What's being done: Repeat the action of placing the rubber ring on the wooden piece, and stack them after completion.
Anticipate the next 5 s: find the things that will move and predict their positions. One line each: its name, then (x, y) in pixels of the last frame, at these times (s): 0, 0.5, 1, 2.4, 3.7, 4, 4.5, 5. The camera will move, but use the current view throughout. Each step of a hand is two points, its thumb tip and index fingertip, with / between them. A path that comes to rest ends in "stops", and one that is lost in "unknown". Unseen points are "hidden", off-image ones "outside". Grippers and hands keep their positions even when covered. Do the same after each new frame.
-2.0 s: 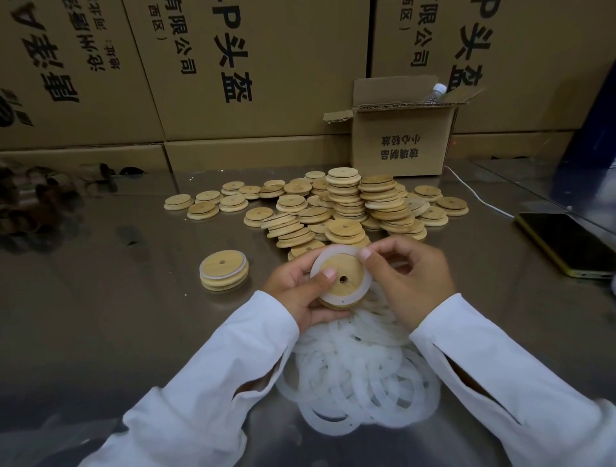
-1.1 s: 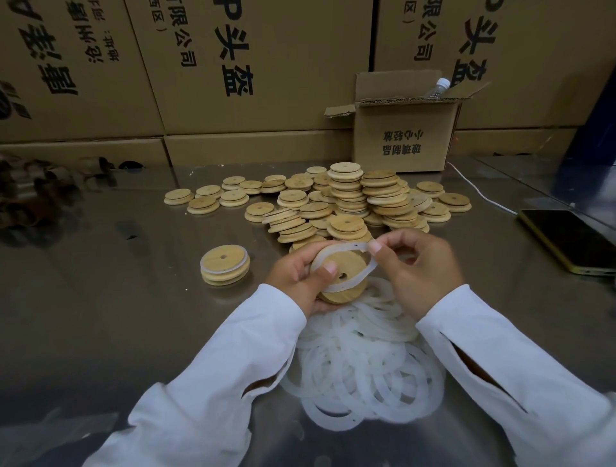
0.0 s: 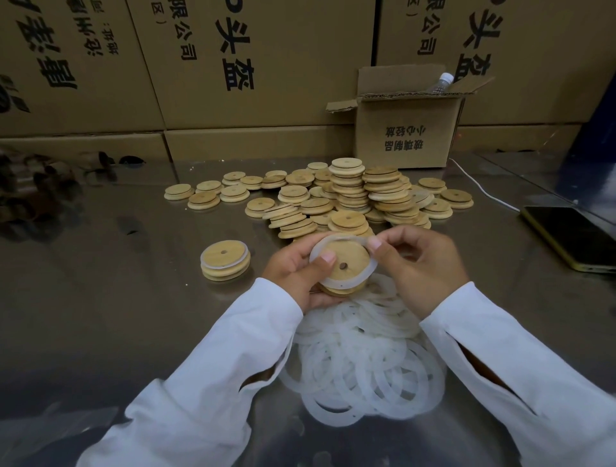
round wooden lid with hole: (344, 265) (342, 262) (342, 262) (345, 267) (339, 268) (336, 278) (337, 268) (329, 268)
translucent white rubber ring: (344, 261) (342, 259) (344, 263) (346, 268) (340, 269) (337, 279) (340, 268) (330, 268)
left hand: (334, 255)/(350, 237) (332, 252)/(343, 234) (353, 270)/(344, 240) (349, 277)/(341, 240) (342, 252)/(344, 248) (352, 255)/(358, 253) (343, 250)/(359, 244) (338, 247)/(350, 243)
right hand: (367, 236)/(366, 244) (364, 239)/(365, 243) (364, 241)/(365, 249) (361, 241)/(363, 246) (357, 243)/(357, 247) (351, 250)/(352, 256) (357, 242)/(362, 249) (347, 250)/(352, 251)

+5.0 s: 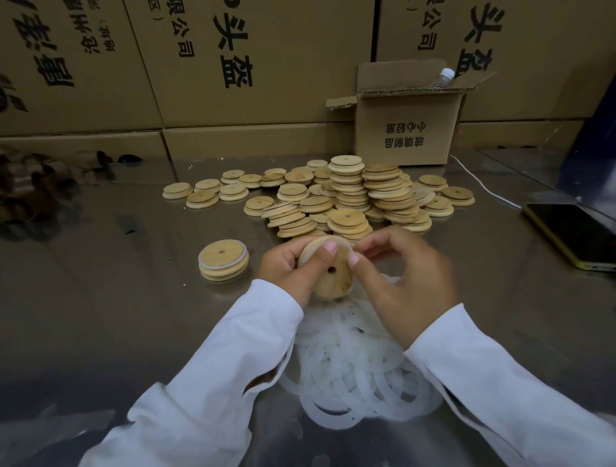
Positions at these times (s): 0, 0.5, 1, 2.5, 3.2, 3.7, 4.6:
round wooden lid with hole: (328, 268) (331, 264) (327, 262) (325, 249) (321, 247) (324, 250) (209, 245)
translucent white rubber ring: (329, 268) (334, 264) (328, 262) (328, 247) (324, 247) (325, 250) (209, 244)
left hand: (337, 246)/(349, 242) (332, 240)/(340, 239) (329, 240)/(338, 236) (316, 229)/(332, 219) (312, 228)/(326, 220) (316, 230)/(328, 223) (196, 227)/(187, 248)
right hand: (346, 250)/(351, 250) (360, 242)/(362, 253) (350, 250)/(351, 247) (354, 246)/(356, 253) (352, 248)/(352, 255) (351, 249)/(353, 254) (352, 255)/(361, 264)

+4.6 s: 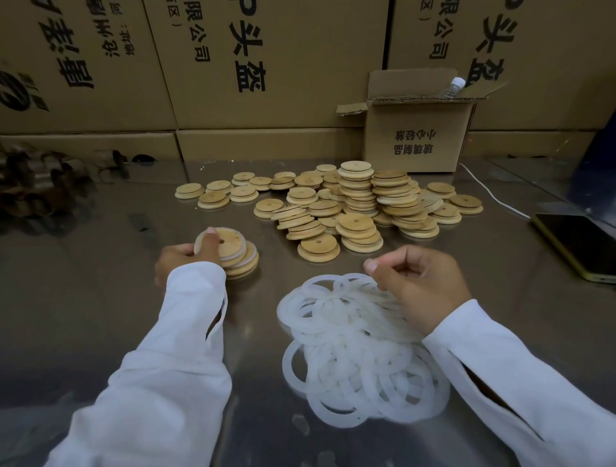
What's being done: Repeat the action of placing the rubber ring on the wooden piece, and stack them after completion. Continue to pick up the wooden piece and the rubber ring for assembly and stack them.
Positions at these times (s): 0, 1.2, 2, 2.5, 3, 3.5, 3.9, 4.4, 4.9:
round wooden lid with hole: (356, 224) (353, 223) (351, 250) (323, 253) (322, 257) (321, 254) (355, 270) stops
translucent white rubber ring: hidden hidden hidden hidden (378, 280) (369, 259) (357, 272) (351, 266) (353, 267)
left hand: (209, 227)/(199, 247) (337, 247)/(334, 255) (337, 231)/(345, 249) (311, 238)/(319, 241) (311, 241)/(319, 242) (305, 232)/(312, 235) (345, 246)/(362, 250) (338, 246)/(357, 247) (346, 254)/(358, 245)
right hand: (361, 259)/(369, 268) (350, 217)/(363, 206) (333, 275)/(353, 225) (381, 267)/(389, 283) (378, 258)/(380, 264) (380, 235)/(380, 237) (363, 243)/(366, 246) (361, 244)/(363, 245) (367, 244)/(370, 247)

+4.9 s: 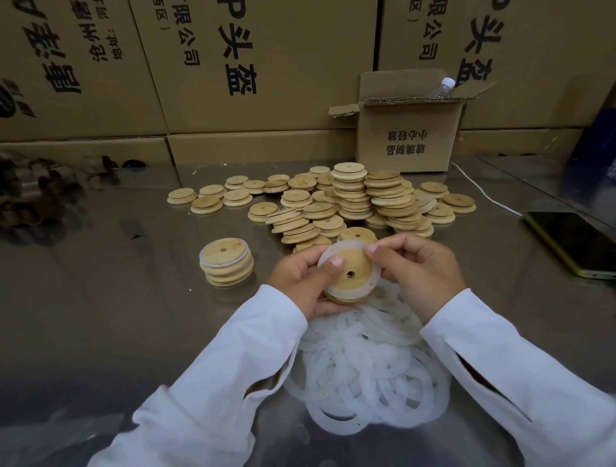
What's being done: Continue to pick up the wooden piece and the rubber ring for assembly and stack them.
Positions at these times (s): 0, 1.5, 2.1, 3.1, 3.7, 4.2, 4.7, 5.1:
round wooden lid with hole: (349, 273) (343, 261) (342, 276) (335, 259) (338, 256) (343, 254) (340, 266) (337, 258)
translucent white rubber ring: (349, 271) (343, 258) (341, 274) (337, 258) (339, 254) (347, 254) (344, 268) (339, 260)
left hand: (342, 258)/(354, 248) (331, 248)/(343, 240) (343, 261)/(346, 253) (324, 249)/(337, 237) (331, 247)/(338, 236) (348, 261)/(336, 242) (352, 259)/(353, 246) (343, 259)/(349, 242)

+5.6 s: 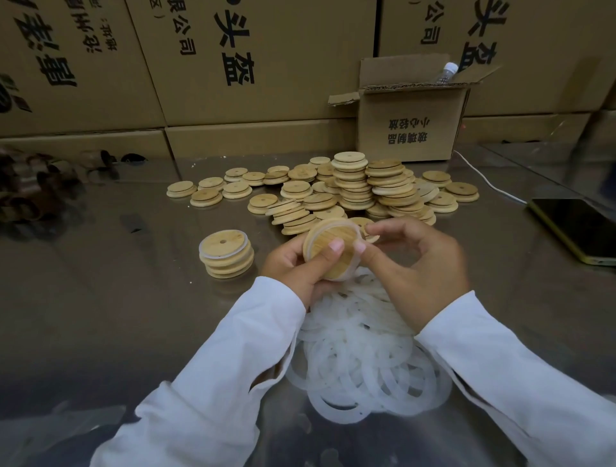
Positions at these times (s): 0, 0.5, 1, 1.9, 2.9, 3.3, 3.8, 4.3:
round wooden lid with hole: (333, 249) (341, 258) (339, 254) (339, 257) (335, 250) (342, 268) (341, 264) (336, 262)
translucent white rubber ring: (334, 249) (343, 259) (341, 254) (340, 257) (335, 251) (342, 269) (342, 265) (337, 262)
left hand: (345, 250)/(351, 236) (350, 257)/(346, 239) (345, 258)/(344, 236) (343, 255)/(338, 241) (339, 253)/(335, 236) (350, 254)/(349, 243) (341, 251)/(343, 237) (336, 246)/(338, 234)
right hand: (354, 239)/(361, 231) (367, 235)/(370, 242) (366, 235)/(367, 239) (362, 239)/(368, 246) (359, 241)/(363, 242) (358, 244)/(360, 251) (361, 241)/(364, 246) (362, 244)/(358, 241)

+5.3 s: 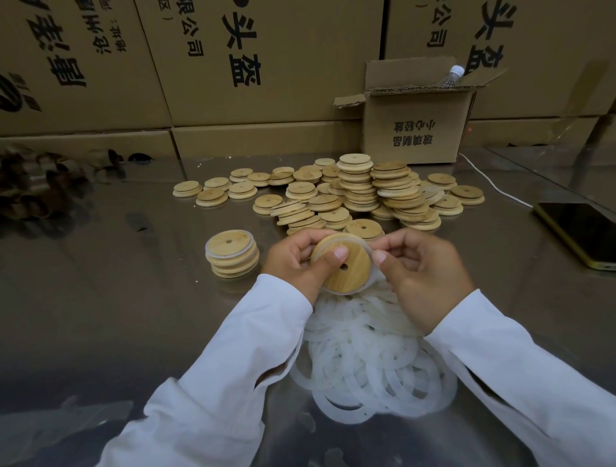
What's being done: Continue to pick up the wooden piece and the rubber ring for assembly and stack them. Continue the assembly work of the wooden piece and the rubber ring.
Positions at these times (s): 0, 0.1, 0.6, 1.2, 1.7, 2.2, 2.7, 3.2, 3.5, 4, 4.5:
round wooden lid with hole: (343, 264) (343, 264) (338, 261) (220, 225) (226, 235) stops
translucent white rubber ring: (346, 264) (346, 264) (339, 261) (220, 225) (226, 234) stops
round wooden lid with hole: (364, 230) (364, 230) (364, 230) (364, 230) (364, 230) (364, 230) (364, 230) (360, 233) (334, 227) (314, 243) (297, 229)
left hand: (344, 249)/(344, 236) (345, 250)/(345, 237) (338, 246)/(337, 234) (209, 211)/(198, 213) (213, 220)/(201, 240) (303, 227)/(305, 231) (346, 267)/(344, 274) (313, 235)/(313, 244) (313, 217)/(309, 219) (309, 230)/(314, 232) (290, 213)/(292, 212)
right hand: (368, 249)/(364, 246) (370, 248)/(365, 247) (374, 246)/(372, 238) (374, 256)/(373, 244) (375, 254)/(376, 244) (376, 256)/(375, 246) (362, 228)/(363, 218) (353, 238)/(365, 214) (330, 248)/(341, 203) (323, 283)/(329, 219) (334, 262)/(348, 277)

